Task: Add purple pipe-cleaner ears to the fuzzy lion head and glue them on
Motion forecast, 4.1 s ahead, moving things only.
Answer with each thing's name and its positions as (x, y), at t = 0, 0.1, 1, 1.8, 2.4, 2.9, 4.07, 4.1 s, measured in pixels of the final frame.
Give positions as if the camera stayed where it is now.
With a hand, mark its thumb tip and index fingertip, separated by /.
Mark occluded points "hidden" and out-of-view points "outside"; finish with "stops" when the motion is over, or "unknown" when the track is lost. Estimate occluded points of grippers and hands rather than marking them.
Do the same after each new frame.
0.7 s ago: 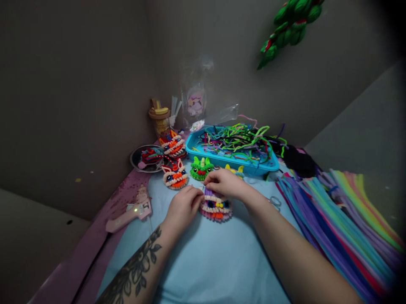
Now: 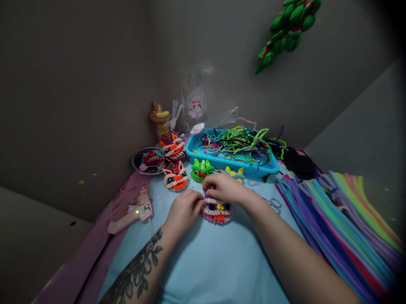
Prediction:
purple and pink fuzzy lion head: (217, 210) (217, 210) (217, 211) (218, 210) (218, 210) (218, 207) (217, 199) (217, 199)
left hand: (205, 201)/(204, 204) (205, 201)/(204, 204) (206, 202)/(204, 205) (207, 201)/(206, 203) (206, 203)/(205, 206) (205, 212)/(198, 213) (206, 205)/(200, 209) (206, 205)/(200, 209)
right hand: (210, 192)/(205, 193) (210, 192)/(205, 194) (207, 192)/(205, 194) (212, 185)/(207, 186) (210, 186)/(204, 184) (236, 211)/(228, 198) (300, 202)/(299, 208) (301, 202)/(300, 208)

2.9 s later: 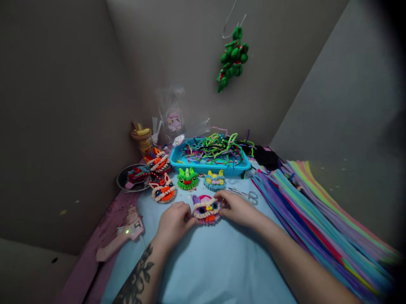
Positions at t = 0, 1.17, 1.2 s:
right hand: (222, 210)/(214, 200) (271, 191)/(272, 197) (272, 192)/(272, 197)

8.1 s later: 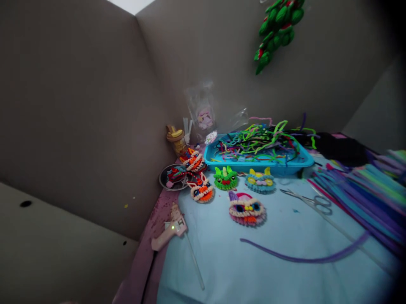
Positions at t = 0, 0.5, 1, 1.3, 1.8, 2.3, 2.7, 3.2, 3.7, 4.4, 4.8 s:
long purple pipe cleaner: (311, 260) (311, 260) (328, 257) (344, 255) (358, 244) (272, 216) (244, 187) (238, 190) (255, 199) (241, 193) (240, 167)

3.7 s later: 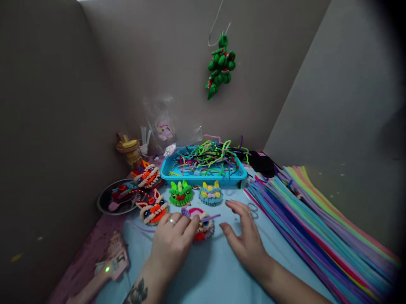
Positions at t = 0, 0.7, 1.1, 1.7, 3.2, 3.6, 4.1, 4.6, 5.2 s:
long purple pipe cleaner: (202, 220) (190, 215) (192, 186) (178, 198) (235, 200) (234, 198) (239, 206) (230, 200) (234, 199)
left hand: (198, 225)/(201, 219) (194, 229)/(200, 223) (198, 221)/(201, 215) (202, 220)/(204, 218) (215, 240)/(221, 250) (214, 237)/(219, 222) (214, 236)/(220, 234) (219, 240)/(217, 227) (217, 240)/(218, 225)
right hand: (224, 223)/(223, 208) (226, 215)/(227, 221) (235, 217)/(232, 221) (221, 235)/(214, 233) (216, 233)/(219, 243) (216, 229)/(220, 240) (219, 226)/(222, 235) (221, 220)/(227, 231) (219, 222)/(224, 231)

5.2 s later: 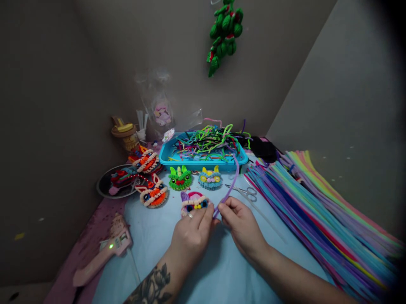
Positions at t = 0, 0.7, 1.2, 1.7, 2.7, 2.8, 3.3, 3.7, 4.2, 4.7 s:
long purple pipe cleaner: (233, 182) (237, 184) (238, 185) (238, 181) (239, 182) (239, 182) (239, 182) (238, 187) (279, 233) (258, 195)
left hand: (215, 220)/(216, 206) (209, 216)/(211, 208) (210, 217)/(213, 210) (216, 220)/(215, 208) (214, 221)/(218, 216) (214, 221)/(218, 216) (215, 222)/(218, 217) (222, 223)/(219, 230) stops
right hand: (217, 204)/(222, 212) (218, 206)/(215, 205) (215, 208)/(216, 209) (219, 205)/(220, 209) (220, 207)/(223, 212) (220, 207)/(223, 212) (220, 207)/(222, 212) (217, 215)/(219, 219) (223, 218)/(223, 222) (217, 212)/(216, 216)

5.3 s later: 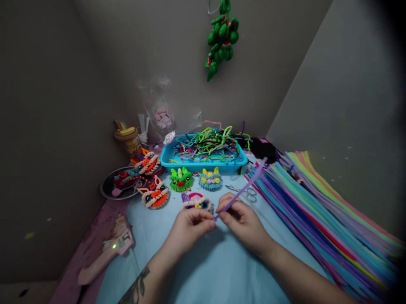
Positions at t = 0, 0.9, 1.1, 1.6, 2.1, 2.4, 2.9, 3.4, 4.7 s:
long purple pipe cleaner: (244, 189) (254, 274) (232, 270) (221, 255) (198, 230) (194, 220) stops
left hand: (220, 224)/(215, 223) (209, 211)/(204, 214) (207, 210)/(203, 213) (187, 205)/(187, 211) (184, 201)/(185, 208) (185, 200)/(186, 208) (187, 201)/(187, 210) stops
right hand: (218, 211)/(217, 213) (217, 230)/(206, 227) (215, 231)/(203, 226) (235, 200)/(223, 196) (262, 147)/(265, 144) (264, 150)/(266, 148) (271, 150)/(272, 148) (262, 148)/(263, 146) (265, 146)/(266, 144)

